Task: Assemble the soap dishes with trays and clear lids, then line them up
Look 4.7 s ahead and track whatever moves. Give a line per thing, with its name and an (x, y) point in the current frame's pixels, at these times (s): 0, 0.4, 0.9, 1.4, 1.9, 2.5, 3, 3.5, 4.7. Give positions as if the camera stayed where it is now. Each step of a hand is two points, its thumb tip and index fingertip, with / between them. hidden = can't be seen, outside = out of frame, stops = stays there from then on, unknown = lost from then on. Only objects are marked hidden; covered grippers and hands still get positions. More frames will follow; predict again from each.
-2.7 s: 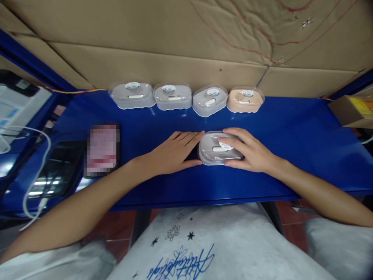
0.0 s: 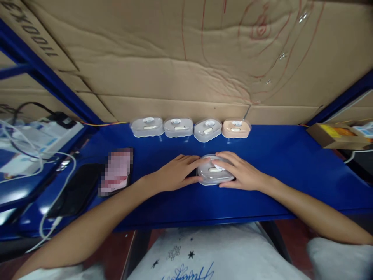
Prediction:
grey soap dish with clear lid: (214, 170) (215, 175) (216, 179) (218, 176) (218, 175) (218, 174) (221, 173) (268, 143) (271, 132)
clear lid with sticker: (147, 124) (147, 124) (147, 124) (147, 124) (147, 124) (147, 124) (147, 124) (147, 124) (153, 130)
grey slotted soap tray: (147, 129) (147, 129) (147, 129) (147, 129) (147, 129) (147, 129) (147, 129) (147, 129) (154, 135)
left hand: (203, 179)/(208, 161) (202, 181)/(209, 161) (205, 192)/(213, 161) (208, 191)/(213, 162) (208, 193)/(213, 159) (207, 191)/(213, 160) (206, 188)/(213, 160) (190, 158)/(191, 147) (158, 138)/(146, 127)
right hand: (220, 186)/(212, 162) (220, 188)/(211, 162) (221, 194)/(210, 165) (221, 192)/(212, 159) (220, 190)/(211, 160) (221, 189)/(212, 159) (226, 187)/(216, 158) (272, 149)/(270, 134) (252, 143)/(251, 131)

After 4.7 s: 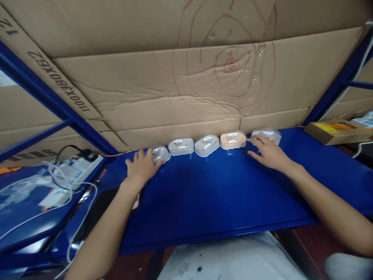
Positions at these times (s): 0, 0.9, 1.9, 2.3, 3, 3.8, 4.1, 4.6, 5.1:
clear lid with sticker: (159, 152) (185, 169) (224, 176) (219, 169) stops
grey slotted soap tray: (160, 157) (185, 176) (214, 198) (212, 203) (216, 198) (215, 195) (216, 194) (227, 166) (221, 171)
cream soap dish base: hidden hidden (215, 196) (212, 201) (216, 197) (217, 195) (223, 214) (227, 211) (221, 208)
left hand: (163, 159)/(153, 151) (185, 187)/(183, 166) (207, 218)/(206, 164) (203, 225)/(216, 182) (213, 221)/(217, 182) (213, 220)/(214, 180) (213, 221)/(215, 177) (211, 208)/(209, 165) (215, 225)/(208, 214)
right hand: (249, 151)/(246, 140) (235, 169)/(228, 154) (231, 194)/(219, 169) (227, 185)/(219, 163) (222, 222)/(209, 188) (221, 213)/(213, 195) (222, 211)/(216, 194) (232, 177)/(230, 165) (228, 185)/(223, 170)

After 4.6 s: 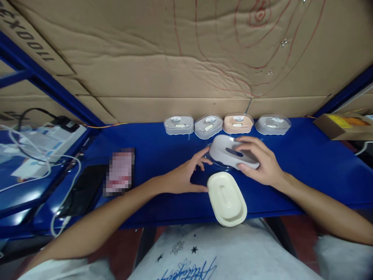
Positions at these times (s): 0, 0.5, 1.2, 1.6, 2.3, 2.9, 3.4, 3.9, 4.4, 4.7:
clear lid with sticker: (214, 162) (214, 162) (214, 162) (214, 162) (214, 162) (214, 162) (218, 146) (204, 147) (152, 145) (150, 140)
grey slotted soap tray: (233, 153) (226, 158) (213, 170) (217, 162) (212, 171) (213, 173) (214, 169) (201, 171) (162, 163) (161, 155)
cream soap dish base: (227, 199) (219, 194) (221, 208) (221, 209) (221, 210) (214, 216) (209, 213) (197, 213) (165, 200) (164, 187)
left hand: (209, 194)/(211, 149) (211, 211)/(205, 199) (216, 229)/(220, 209) (216, 234)/(219, 217) (217, 217)/(227, 204) (213, 224)/(232, 203) (213, 220)/(226, 190) (203, 220)/(213, 193) (167, 197)/(174, 176) (166, 184)/(172, 166)
right hand: (236, 166)/(235, 152) (230, 173)/(226, 157) (221, 191)/(213, 173) (222, 180)/(215, 163) (220, 194)/(211, 171) (221, 194)/(212, 169) (221, 182)/(214, 157) (211, 182)/(202, 156) (162, 160)/(153, 146) (175, 135)/(168, 123)

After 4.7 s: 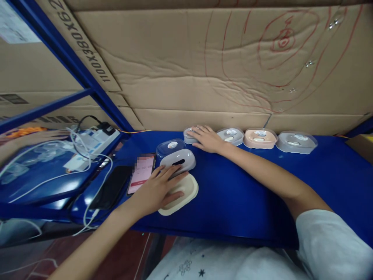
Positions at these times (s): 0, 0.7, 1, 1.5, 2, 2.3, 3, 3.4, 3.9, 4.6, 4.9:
clear lid with sticker: (170, 147) (173, 135) stops
grey slotted soap tray: (178, 162) (175, 149) (174, 149) (184, 147) (176, 150) stops
cream soap dish base: (180, 194) (171, 174) (168, 175) (176, 176) (172, 174) stops
clear lid with sticker: (194, 133) (194, 133) (194, 133) (194, 133) (194, 133) (194, 133) (194, 133) (194, 133) (194, 133) (205, 125) (211, 139)
grey slotted soap tray: (191, 138) (191, 138) (191, 138) (191, 138) (191, 138) (191, 138) (191, 138) (191, 138) (191, 138) (196, 123) (202, 136)
left hand: (181, 191)/(188, 174) (175, 151)/(175, 135) (180, 143)/(179, 135) (187, 159)/(190, 145) (236, 209)/(254, 193) (226, 188)/(238, 171) (229, 188)/(237, 168) (232, 192)/(238, 178) (228, 188)/(234, 184) (220, 170)/(220, 159) (212, 155)/(205, 143)
right hand: (192, 144)/(187, 132) (192, 163)/(185, 147) (176, 188)/(170, 168) (185, 183)/(184, 160) (231, 195)/(223, 176) (231, 189)/(227, 173) (247, 172)/(240, 168) (250, 169)/(244, 165) (228, 162)/(220, 154) (207, 142)/(209, 122) (223, 162)/(212, 136)

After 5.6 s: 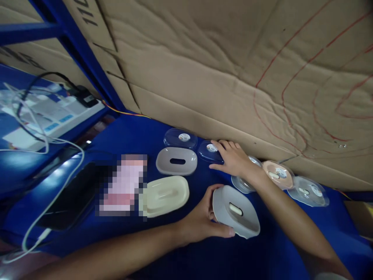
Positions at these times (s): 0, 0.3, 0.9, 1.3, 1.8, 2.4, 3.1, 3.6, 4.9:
grey slotted soap tray: (235, 212) (234, 210) (232, 203) (237, 180) (208, 175) (209, 173) (215, 174) stops
cream soap dish base: (235, 209) (234, 209) (245, 228) (223, 228) (219, 218) (218, 216) (211, 205) stops
clear lid with sticker: (251, 167) (251, 167) (251, 167) (251, 167) (251, 167) (251, 167) (248, 179) (262, 205) (244, 164)
grey slotted soap tray: (242, 182) (242, 182) (242, 182) (242, 182) (242, 182) (242, 182) (249, 185) (262, 210) (269, 256)
left hand: (235, 242)/(225, 191) (235, 241)/(224, 190) (232, 220)/(225, 187) (223, 261)/(220, 203) (204, 233)/(209, 205) (190, 214)/(189, 192) (216, 223)/(220, 212) (225, 237)/(243, 228) outside/(256, 273)
right hand: (210, 165)/(211, 141) (213, 169)/(212, 142) (232, 224)/(219, 182) (233, 198)/(230, 164) (207, 194)/(202, 167) (212, 192)/(206, 172) (239, 176)/(234, 165) (264, 239)/(260, 197) (241, 174)/(245, 153)

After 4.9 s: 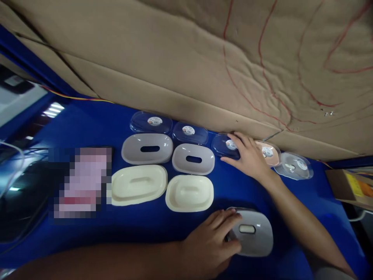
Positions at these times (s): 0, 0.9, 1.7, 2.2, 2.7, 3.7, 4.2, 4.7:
grey slotted soap tray: (249, 232) (245, 237) (238, 174) (232, 170) stops
cream soap dish base: (247, 229) (246, 233) (249, 243) (244, 219) (239, 204) (242, 196) stops
clear lid with sticker: (269, 152) (269, 152) (269, 152) (262, 151) (270, 169) (253, 224) (260, 155) (261, 156)
peach soap dish: (268, 156) (268, 156) (268, 156) (259, 154) (266, 172) (235, 231) (237, 234) (239, 236)
left hand: (232, 256)/(236, 247) (238, 269)/(241, 221) (235, 261)/(242, 241) (231, 237)/(236, 228) (232, 227)/(238, 215) outside/(253, 214) unknown
right hand: (224, 156)/(228, 134) (246, 271)/(237, 216) (233, 188)/(232, 169) (258, 164)/(257, 146) (264, 181)/(270, 161) (251, 273)/(249, 199) (255, 167)/(260, 149) (259, 219)/(254, 177)

